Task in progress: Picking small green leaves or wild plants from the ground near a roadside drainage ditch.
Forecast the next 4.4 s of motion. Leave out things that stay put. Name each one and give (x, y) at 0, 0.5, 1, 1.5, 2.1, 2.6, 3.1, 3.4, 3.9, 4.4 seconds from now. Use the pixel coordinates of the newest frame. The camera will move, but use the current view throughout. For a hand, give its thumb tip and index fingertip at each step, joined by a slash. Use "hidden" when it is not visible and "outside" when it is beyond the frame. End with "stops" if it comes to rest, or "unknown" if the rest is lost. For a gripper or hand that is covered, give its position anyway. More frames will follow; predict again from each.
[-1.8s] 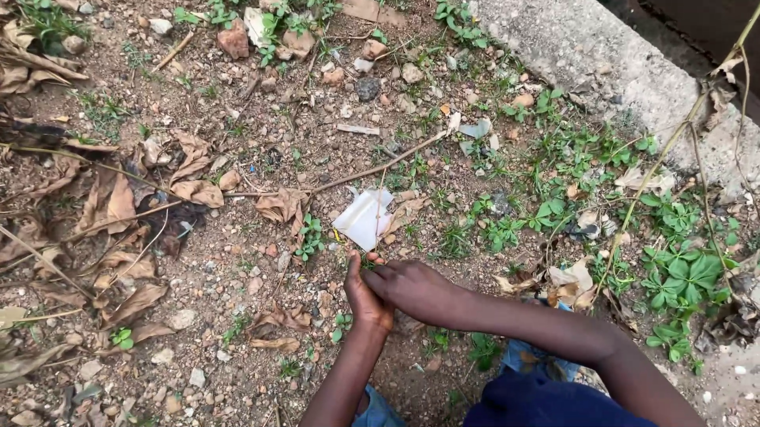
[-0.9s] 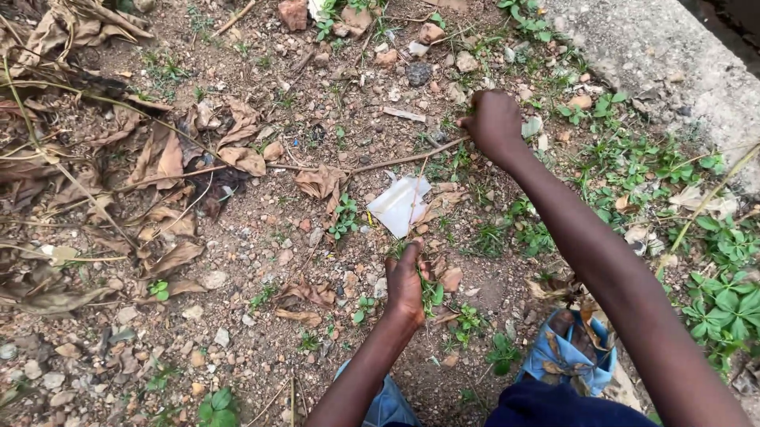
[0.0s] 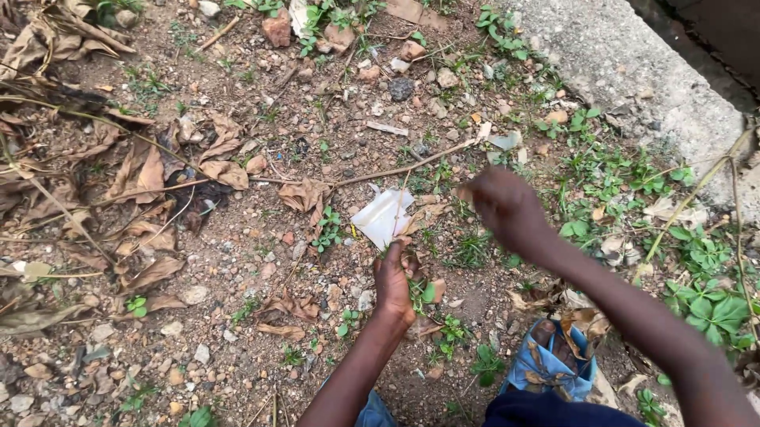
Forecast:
bunch of green leaves: (412, 282) (413, 282) (402, 275) (411, 301) (450, 341) (505, 324) (520, 295) (520, 315) (504, 311) (530, 254)
left hand: (403, 242)/(403, 258) (398, 242)/(415, 259) (385, 252)/(403, 268) (412, 262)/(412, 283) (477, 347)/(451, 359) (526, 277)/(500, 274) (545, 251)/(524, 255) (551, 269)/(525, 268) (522, 272)/(490, 272) (518, 208)/(519, 231)
right hand: (474, 191)/(462, 193) (417, 286)/(418, 275) (417, 302)/(407, 278) (476, 320)/(478, 267) (664, 282)/(678, 247) (594, 198)/(606, 169) (568, 194)/(565, 160) (561, 183)/(554, 182) (578, 187)/(571, 183) (563, 234)/(558, 232)

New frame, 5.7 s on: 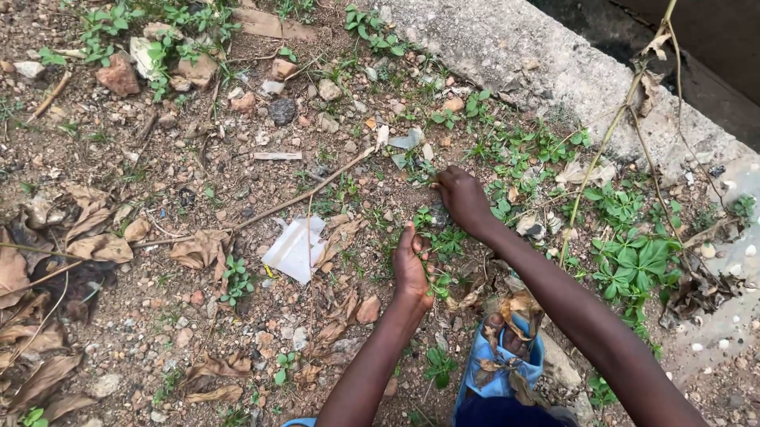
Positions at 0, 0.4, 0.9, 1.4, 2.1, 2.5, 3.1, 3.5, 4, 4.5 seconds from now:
bunch of green leaves: (432, 273) (427, 267) (429, 159) (405, 125) (385, 134) (390, 137) (423, 122) (411, 130) (432, 152) (414, 172)
left hand: (408, 221)/(416, 248) (403, 215)/(409, 242) (390, 102)/(402, 130) (377, 67)/(396, 80) (364, 75)/(369, 100) (368, 78)/(372, 105) (390, 71)/(410, 90) (322, 89)/(409, 90) (430, 64)/(424, 110) (407, 104)/(401, 131)
right hand: (435, 184)/(437, 182) (452, 177)/(450, 170) (452, 139)/(452, 136) (409, 121)/(395, 103) (471, 148)/(470, 144) (490, 91)/(480, 97) (410, 103)/(409, 99) (423, 142)/(409, 108) (655, 42)/(594, 46) (557, 163)/(559, 142)

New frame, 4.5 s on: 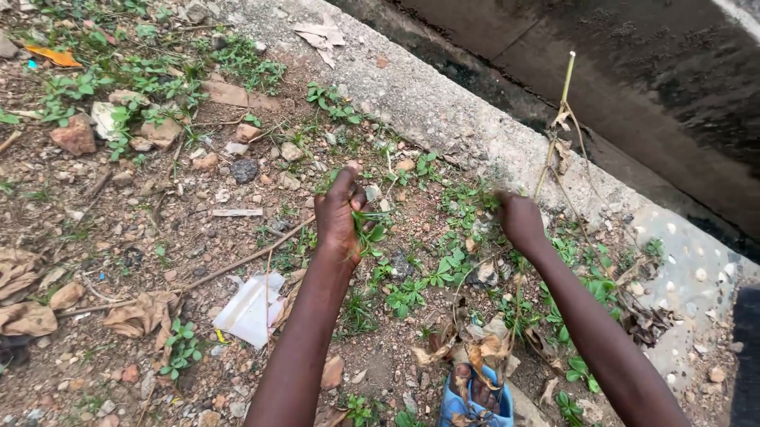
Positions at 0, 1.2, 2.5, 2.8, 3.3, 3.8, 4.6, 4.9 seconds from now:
bunch of green leaves: (365, 225) (355, 227) (350, 235) (359, 239) (360, 241) (370, 224) (383, 216) (396, 226)
left hand: (353, 167)/(350, 190) (340, 174)/(347, 188) (338, 184)/(344, 198) (344, 188)/(345, 205) (349, 193)/(349, 212) (353, 174)/(353, 197) (354, 168)/(378, 171) (380, 172)/(387, 190)
right hand: (491, 212)/(490, 194) (437, 210)/(445, 186) (459, 193)/(454, 194) (460, 192)/(457, 182) (451, 197)/(441, 195) (444, 181)/(433, 174) (394, 210)/(385, 199) (387, 201)/(403, 185)

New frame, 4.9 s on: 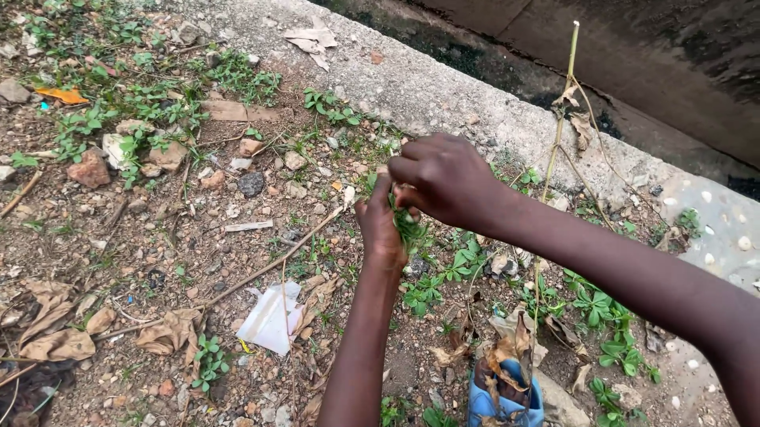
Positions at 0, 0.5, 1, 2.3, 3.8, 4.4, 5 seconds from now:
bunch of green leaves: (405, 222) (391, 225) (386, 232) (379, 240) (365, 252) (365, 252) (387, 217)
green leafy sprig: (467, 259) (467, 259) (462, 269) (468, 280) hidden hidden hidden
green leafy sprig: (422, 293) (422, 293) (422, 293) (422, 293) (417, 300) (436, 249) (386, 203)
left hand: (384, 169)/(392, 187) (373, 170)/(377, 194) (367, 177)/(372, 201) (358, 187)/(362, 210) (340, 203)/(345, 224) (338, 203)/(344, 223) (358, 173)/(384, 170)
right hand: (391, 198)/(407, 180) (500, 283)/(505, 266) (473, 273)/(462, 256) (467, 285)/(458, 279) (420, 301)/(420, 301) (448, 244)/(446, 252) (393, 208)/(369, 193)

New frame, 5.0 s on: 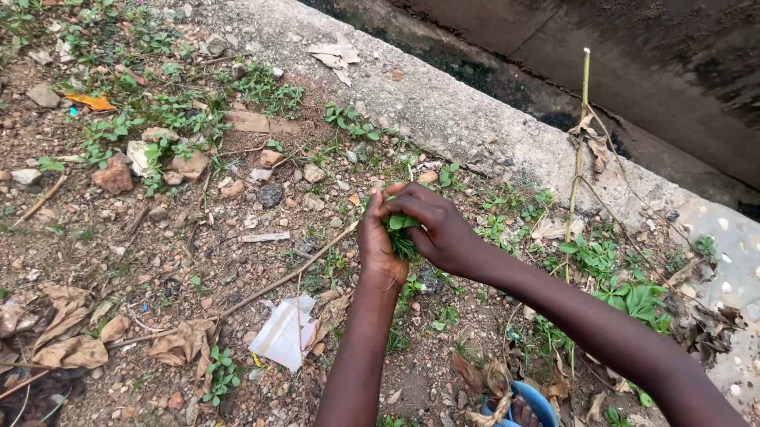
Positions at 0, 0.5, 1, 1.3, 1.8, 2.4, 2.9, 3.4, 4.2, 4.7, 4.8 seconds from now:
bunch of green leaves: (401, 235) (379, 227) (373, 252) (372, 254) (376, 259) (416, 282) (378, 260) (367, 267) (372, 285) (369, 297) (373, 294)
left hand: (371, 190)/(397, 187) (350, 197)/(367, 201) (334, 215)/(346, 231) (335, 216)/(346, 234) (342, 224)/(351, 240) (426, 282)/(420, 285) (344, 210)/(354, 223) (336, 218)/(348, 227) (334, 239)/(347, 260) (335, 249)/(345, 263) (342, 249)/(351, 267)
right hand: (408, 227)/(384, 212) (382, 241)/(364, 193) (447, 193)/(445, 164) (452, 183)/(451, 182) (475, 171)/(469, 178) (450, 303)/(451, 303) (431, 196)/(425, 190) (399, 174)/(396, 175) (385, 174)/(383, 173) (392, 164)/(394, 165) (398, 171)/(401, 173)

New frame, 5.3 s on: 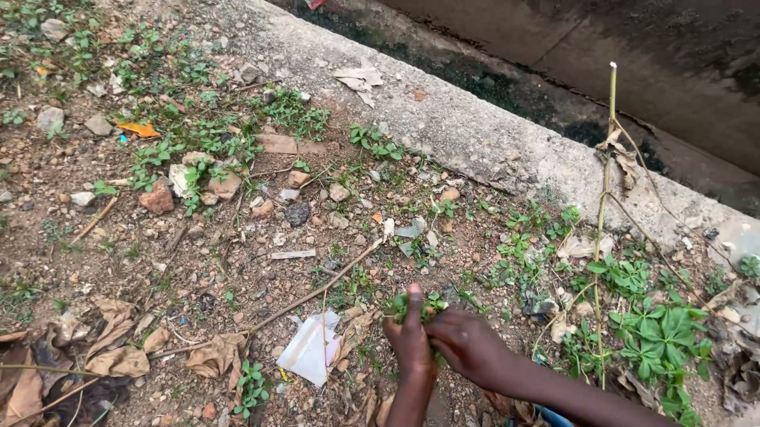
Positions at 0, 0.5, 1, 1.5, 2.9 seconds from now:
bunch of green leaves: (425, 311) (401, 342) (398, 352) (398, 352) (394, 345)
left hand: (412, 292)/(418, 300) (374, 300)/(384, 314) (363, 309)/(375, 326) (349, 310)/(363, 329) (354, 303)/(367, 321)
right hand: (433, 341)/(430, 333) (398, 173)/(395, 150) (402, 157)/(397, 154) (405, 164)/(402, 162) (382, 143)/(375, 145)

